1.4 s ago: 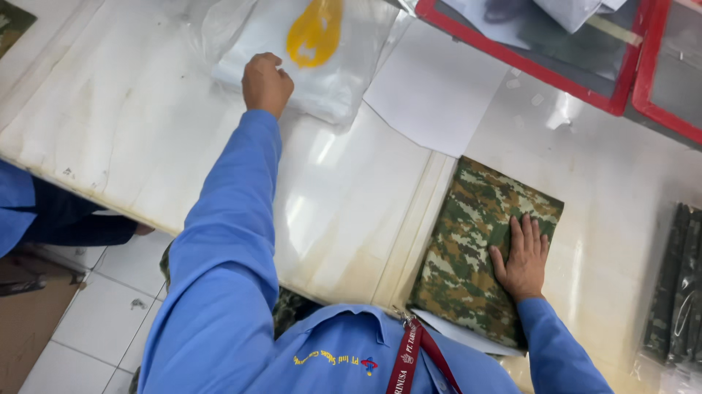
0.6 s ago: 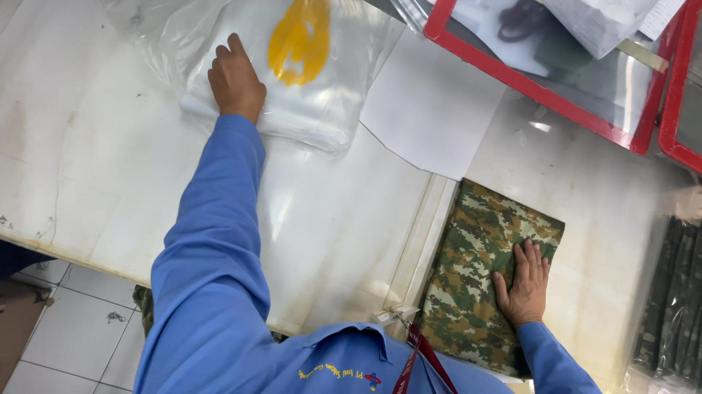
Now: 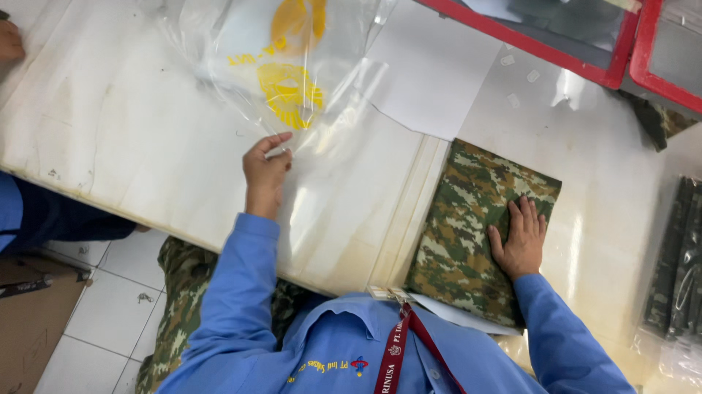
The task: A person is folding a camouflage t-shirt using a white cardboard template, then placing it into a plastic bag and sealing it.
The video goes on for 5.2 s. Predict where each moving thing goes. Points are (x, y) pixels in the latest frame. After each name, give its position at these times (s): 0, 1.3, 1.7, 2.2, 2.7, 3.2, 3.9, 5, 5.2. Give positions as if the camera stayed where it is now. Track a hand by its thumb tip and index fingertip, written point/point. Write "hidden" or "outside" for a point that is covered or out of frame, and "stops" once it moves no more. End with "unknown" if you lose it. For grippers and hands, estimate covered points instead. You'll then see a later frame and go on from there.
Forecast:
clear plastic bag with yellow logo: (287, 82) (422, 239) (434, 239) (426, 224) (440, 228) (548, 229) (548, 223) (526, 100) (524, 83)
left hand: (290, 158)/(288, 142) (515, 321)/(517, 291) (502, 295)/(490, 298) (494, 262)/(485, 267) (527, 266)/(509, 266) (607, 363)/(600, 351) (501, 303)/(499, 264) (478, 190)/(471, 142) (492, 178)/(494, 126)
right hand: (489, 234)/(511, 209) (503, 280)/(502, 285) (519, 266)/(517, 284) (502, 278)/(501, 300) (525, 288)/(538, 282) (510, 249)/(531, 237) (524, 291)/(526, 251) (511, 182)/(553, 157) (515, 153)/(547, 120)

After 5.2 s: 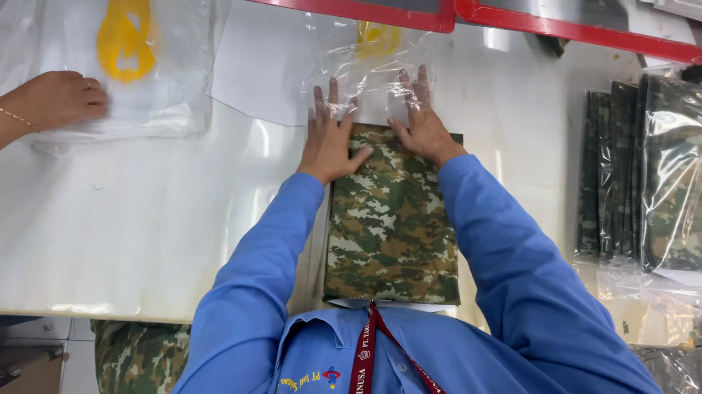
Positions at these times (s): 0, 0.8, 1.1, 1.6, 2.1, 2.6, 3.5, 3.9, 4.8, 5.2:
folded camouflage t-shirt: (394, 216) (394, 216) (394, 216) (394, 216) (392, 213) (383, 217) (380, 215) (381, 221) (381, 221) (405, 207)
clear plastic bag with yellow logo: (371, 46) (372, 54) (375, 57) (372, 82) (377, 73) (375, 67) (384, 83) (397, 111) (381, 235) (405, 238)
left hand: (375, 156)/(358, 101) (379, 175)/(367, 113) (382, 185)/(374, 121) (385, 252)/(383, 211) (440, 159)/(446, 111) (437, 124)/(433, 129) (346, 160)/(344, 144) (319, 179)/(320, 174) (306, 350)/(302, 350) (315, 332)/(312, 330)
right hand: (390, 123)/(406, 80) (373, 146)/(396, 135) (386, 147)/(403, 131) (402, 165)/(432, 125) (468, 156)/(471, 148) (448, 157)/(445, 143) (452, 168)/(454, 166) (454, 199)/(455, 195) (424, 365)/(429, 364) (462, 365)/(471, 366)

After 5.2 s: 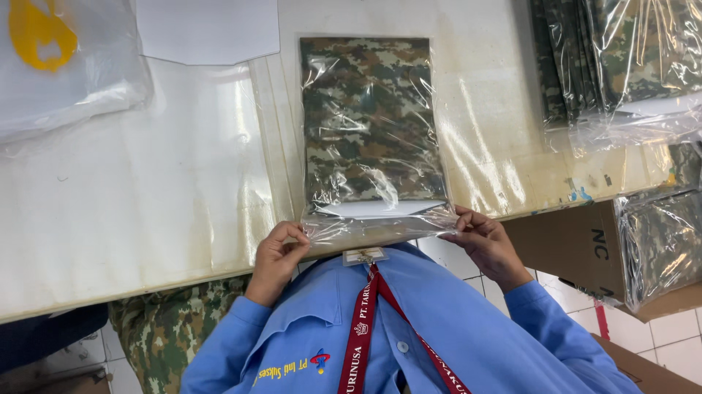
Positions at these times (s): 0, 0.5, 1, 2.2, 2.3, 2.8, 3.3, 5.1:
folded camouflage t-shirt: (371, 123) (375, 123) (576, 73) outside stops
clear plastic bag with yellow logo: (372, 140) (381, 143) (609, 92) (605, 5) stops
camouflage t-shirt: hidden hidden hidden hidden hidden (67, 323) (50, 356) (290, 205)
left hand: (311, 250)/(307, 248) (346, 224)/(348, 197) (538, 203)/(571, 148) (553, 194)/(555, 174) (507, 213)/(516, 204) (154, 229)/(153, 221) (81, 291)/(84, 293) outside/(2, 147)
right hand: (454, 240)/(462, 238) (440, 192)/(438, 190) (674, 166)/(674, 165) outside (693, 223)/(689, 219) (240, 345)/(225, 338) (198, 336)/(190, 332) (581, 120)/(562, 108)

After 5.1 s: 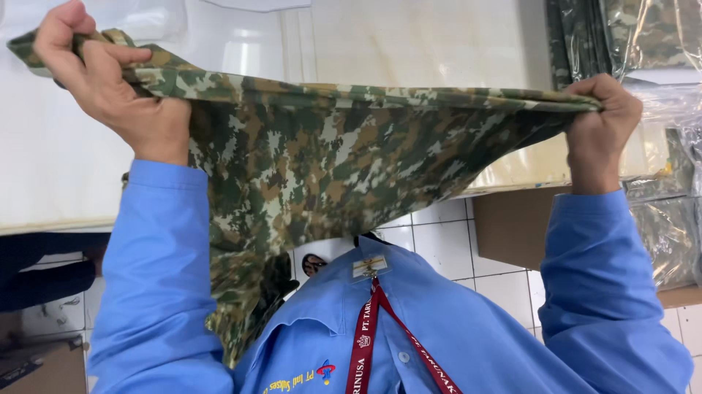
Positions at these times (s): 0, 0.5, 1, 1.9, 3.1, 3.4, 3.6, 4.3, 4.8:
camouflage t-shirt: (329, 153) (352, 110) (371, 73) (376, 110) (369, 122) stops
white cardboard template: (258, 4) (258, 4) (258, 4) (258, 4) (258, 4) (258, 4) (258, 4) (258, 4) outside

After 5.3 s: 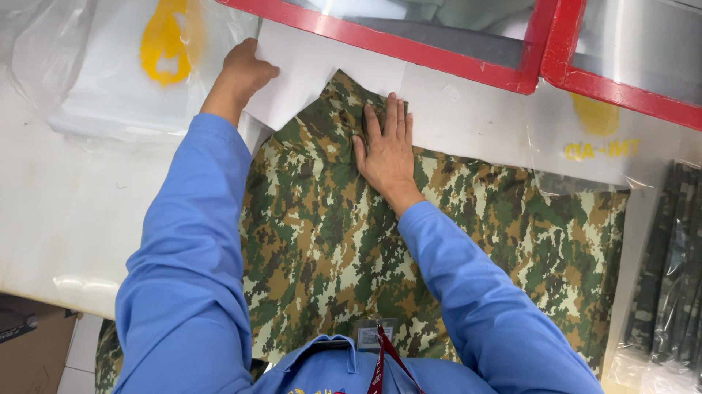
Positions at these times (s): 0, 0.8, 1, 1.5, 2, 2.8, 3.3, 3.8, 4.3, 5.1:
camouflage t-shirt: (417, 263) (417, 263) (417, 263) (412, 272) (406, 282) (384, 281) (391, 283) (407, 271) (420, 255) (420, 255)
white cardboard template: (324, 68) (327, 84) (327, 84) (327, 84) (327, 84) (327, 84) (325, 106) (307, 79) (299, 95) (242, 260)
left hand: (278, 78)/(262, 57) (279, 81)/(275, 77) (283, 83)/(278, 72) (308, 140)/(298, 99) (298, 220)/(310, 211) (299, 199)/(300, 191) (353, 274)/(352, 246) (293, 166)/(300, 134) (249, 177)/(308, 122) (290, 326)/(303, 286)
right hand: (357, 142)/(370, 111) (359, 142)/(371, 112) (359, 143)/(372, 113) (378, 141)/(382, 102) (398, 199)/(399, 203) (356, 175)/(339, 121) (362, 156)/(360, 151) (361, 134)/(357, 136) (346, 175)/(325, 151) (321, 366)/(313, 340)

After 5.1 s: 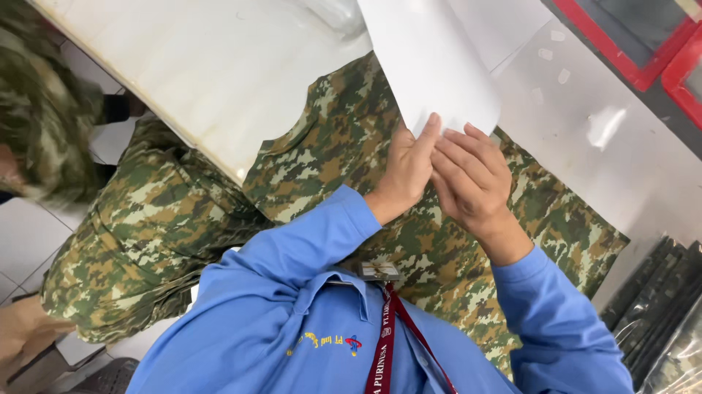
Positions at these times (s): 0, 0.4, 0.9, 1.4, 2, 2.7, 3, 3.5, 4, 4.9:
camouflage t-shirt: (433, 224) (433, 224) (433, 224) (433, 224) (433, 224) (433, 225) (429, 228) (432, 242) (433, 236) (433, 245)
white cardboard template: (430, 60) (417, 192) (350, 184) (360, 178) (354, 176) stops
left hand: (443, 125)/(455, 110) (336, 211)/(346, 219) (244, 174)/(250, 157) (233, 177)/(238, 160) (347, 156)/(343, 123) (351, 150)/(346, 112) (350, 152)/(347, 115) (332, 153)/(360, 141) (333, 151)/(344, 158) (327, 150)/(339, 150)
right hand: (432, 179)/(434, 159) (513, 247)/(518, 232) (427, 228)/(437, 227) (429, 228)/(438, 228) (453, 213)/(466, 208) (417, 92)/(435, 78) (403, 125)/(406, 125) (354, 221)/(360, 199) (587, 244)/(595, 220) (554, 279)/(588, 282)

